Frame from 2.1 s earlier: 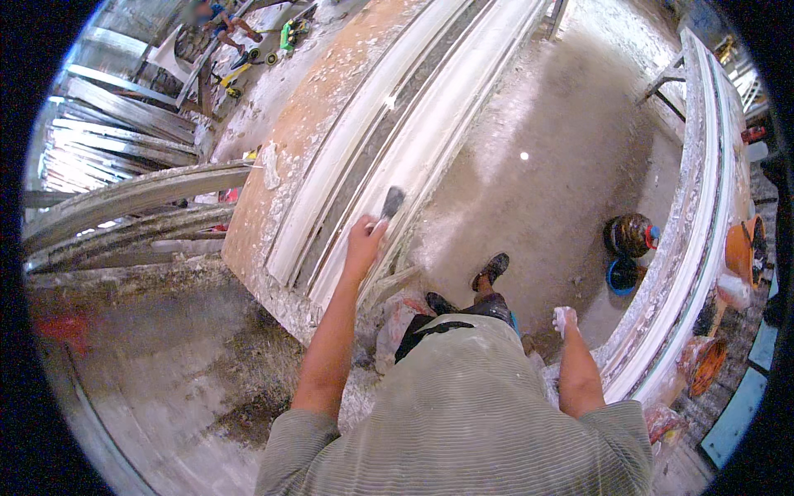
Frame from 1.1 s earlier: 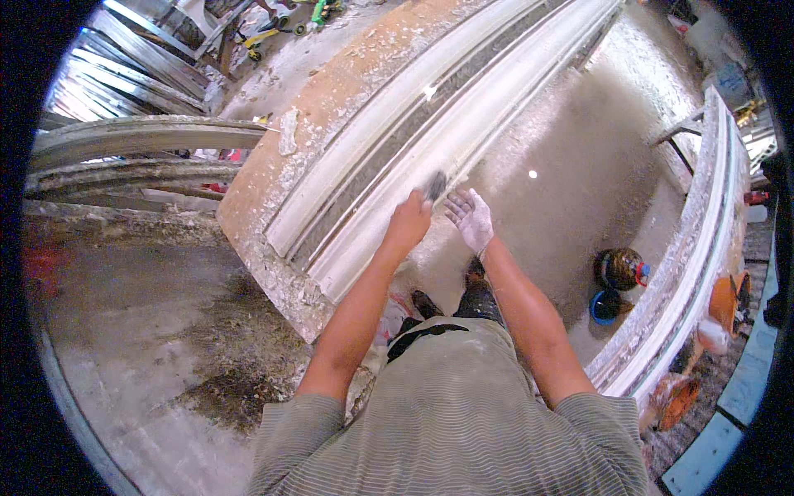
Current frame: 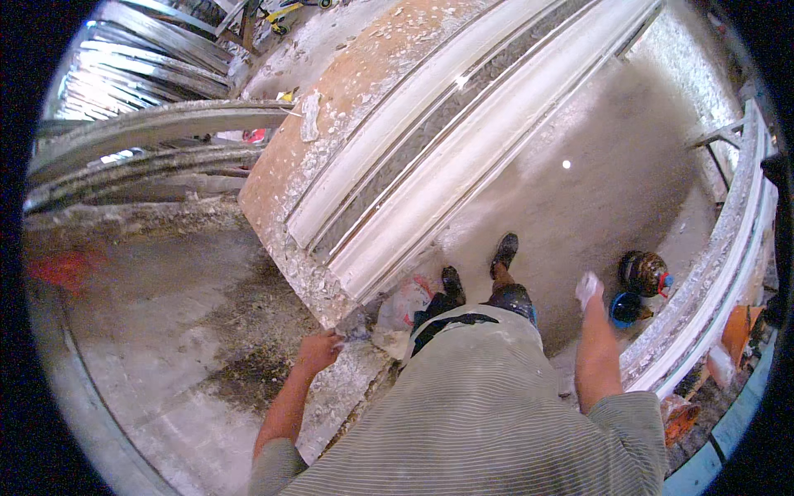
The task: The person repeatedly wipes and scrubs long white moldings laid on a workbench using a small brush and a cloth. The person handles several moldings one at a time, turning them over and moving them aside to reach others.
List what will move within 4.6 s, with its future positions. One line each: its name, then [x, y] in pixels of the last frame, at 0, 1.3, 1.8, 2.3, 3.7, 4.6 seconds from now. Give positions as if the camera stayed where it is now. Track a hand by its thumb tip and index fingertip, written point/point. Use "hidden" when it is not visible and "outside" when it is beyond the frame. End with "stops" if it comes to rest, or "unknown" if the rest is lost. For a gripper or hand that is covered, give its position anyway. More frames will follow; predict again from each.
small hand brush / scraper: [352, 335] [467, 191] [559, 104] [468, 187] [603, 47] [565, 90]
left hand: [344, 347]/[343, 336] [451, 209]/[451, 194] [543, 117]/[541, 106] [460, 202]/[452, 197] [604, 57]/[593, 61] [563, 97]/[557, 89]
right hand: [588, 272]/[581, 273] [596, 267]/[594, 269] [604, 266]/[603, 268] [597, 258]/[593, 261] [628, 66]/[618, 61] [657, 191]/[645, 194]

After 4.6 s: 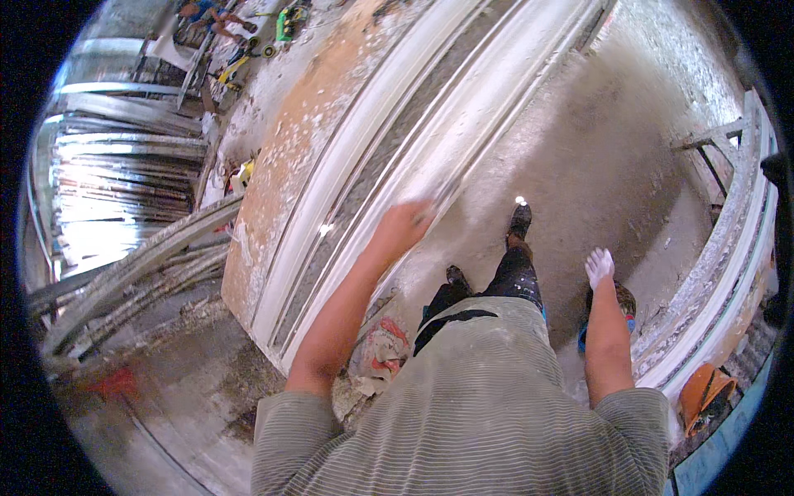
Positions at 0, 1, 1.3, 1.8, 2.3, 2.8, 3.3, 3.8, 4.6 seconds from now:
small hand brush / scraper: [437, 205] [482, 149] [526, 92] [529, 74] [510, 94] [581, 10] outside outside outside
left hand: [428, 221]/[428, 203] [466, 167]/[471, 152] [503, 109]/[507, 95] [518, 86]/[516, 74] [510, 105]/[501, 108] [584, 22]/[574, 31] [591, 4]/[584, 11] outside outside
right hand: [606, 248]/[595, 247] [591, 310]/[581, 307] [577, 351]/[565, 351] [621, 238]/[613, 241] [584, 115]/[570, 122] [605, 39]/[590, 33] [615, 17]/[601, 13] outside outside

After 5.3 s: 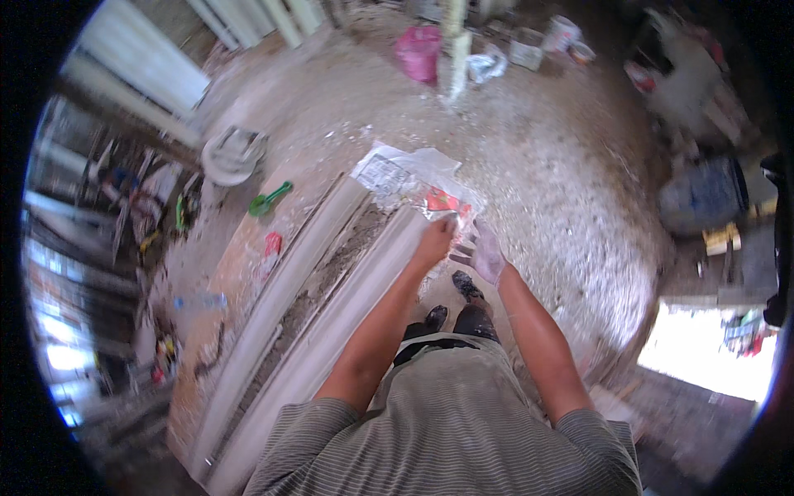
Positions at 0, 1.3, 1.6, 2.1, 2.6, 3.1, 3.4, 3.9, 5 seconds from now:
small hand brush / scraper: [452, 221] [407, 273] [425, 229] [388, 301] [403, 278] [308, 391] [356, 325] [293, 402] [271, 427]
left hand: [452, 227]/[448, 225] [412, 380]/[408, 377] [415, 406]/[411, 402] [409, 385]/[406, 381] [419, 384]/[415, 380] [363, 379]/[361, 372] [378, 420]/[377, 413] [339, 403]/[338, 392] [370, 456]/[369, 454]
right hand: [483, 224]/[467, 227] [404, 261]/[401, 260] [438, 232]/[422, 240] [396, 292]/[381, 305] [411, 281]/[391, 292] [322, 369]/[318, 373] [365, 325]/[361, 322] [305, 400]/[305, 392] [276, 424]/[273, 420]

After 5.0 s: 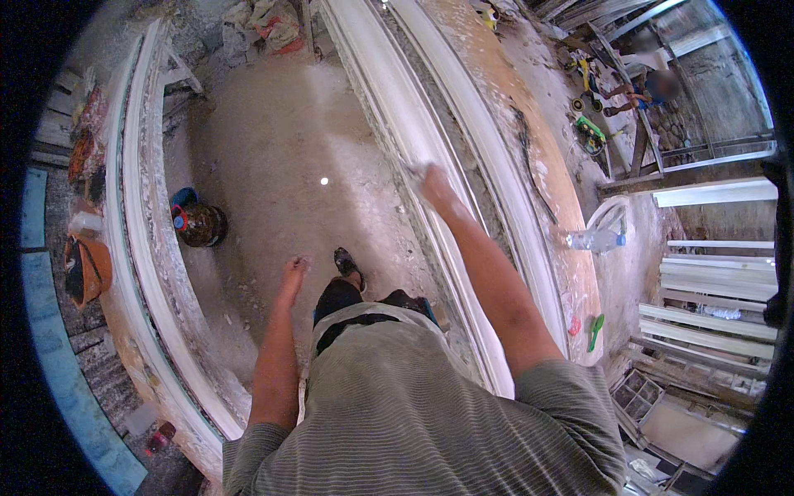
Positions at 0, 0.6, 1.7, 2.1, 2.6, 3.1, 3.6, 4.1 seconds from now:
small hand brush / scraper: [413, 171] [416, 191] [339, 36] [320, 2] outside outside outside outside
left hand: [306, 264]/[305, 259] [286, 275]/[289, 275] [322, 60]/[330, 65] [263, 37]/[270, 42] [251, 3]/[257, 6] [240, 1]/[245, 5] outside outside
right hand: [417, 187]/[420, 181] [423, 206]/[423, 197] [351, 51]/[349, 47] [330, 10]/[331, 8] outside outside outside outside

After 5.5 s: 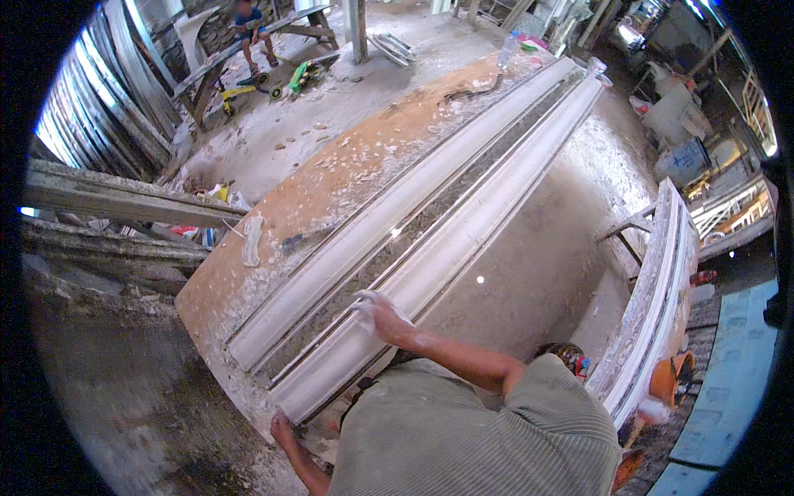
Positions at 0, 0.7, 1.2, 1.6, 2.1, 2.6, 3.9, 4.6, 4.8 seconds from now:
long white plaster molding: [465, 236] [482, 240] [521, 185] [533, 158] [552, 132] [540, 116] [523, 159] [518, 175] [502, 186]
left hand: [281, 412]/[285, 412] [272, 415]/[276, 405] [352, 330]/[362, 321] [354, 325]/[347, 327] [381, 263]/[365, 279] [369, 261]/[350, 283] [424, 258]/[402, 274] [391, 278]/[371, 309] [374, 276]/[353, 310]
right hand: [360, 320]/[353, 307] [402, 300]/[394, 305] [410, 303]/[398, 316] [533, 193]/[524, 195] [523, 159]/[523, 165] [532, 112]/[536, 123] [559, 120]/[561, 123] [544, 123]/[550, 125] [536, 122]/[542, 123]

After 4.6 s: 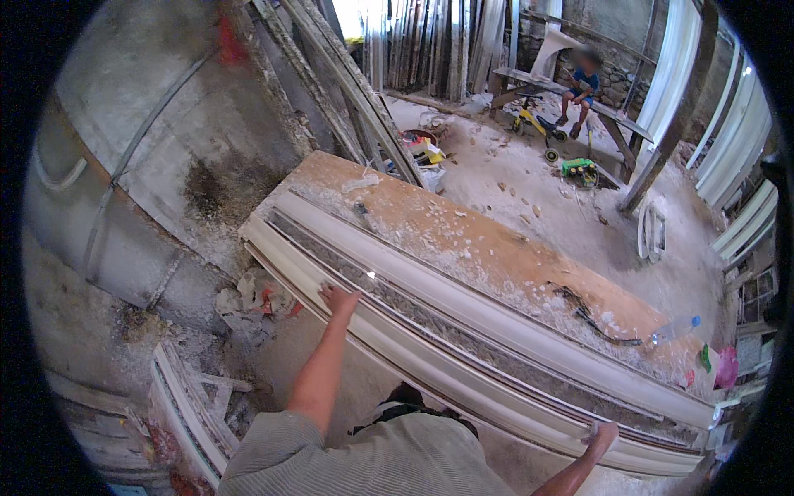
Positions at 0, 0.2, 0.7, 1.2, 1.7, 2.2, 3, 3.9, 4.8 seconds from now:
long white plaster molding: [447, 376] [423, 356] [350, 288] stops
long white plaster molding: [478, 310] [478, 310] [446, 307] [435, 302] [452, 315] [489, 333] [491, 326] [445, 318] [439, 301]
left hand: [357, 293]/[330, 282] [353, 278]/[326, 268] [285, 206]/[281, 211] [286, 206]/[284, 208] [280, 201]/[282, 203] [271, 183]/[273, 189] [356, 228]/[351, 228] [337, 233]/[333, 235] [372, 263]/[362, 245]
right hand: [596, 423]/[597, 432] [595, 412]/[598, 420] [480, 350]/[490, 359] [422, 304]/[430, 314] [409, 317]/[418, 327] [434, 297]/[434, 305] [433, 266]/[429, 276] [594, 379]/[588, 389] [560, 306]/[562, 308]

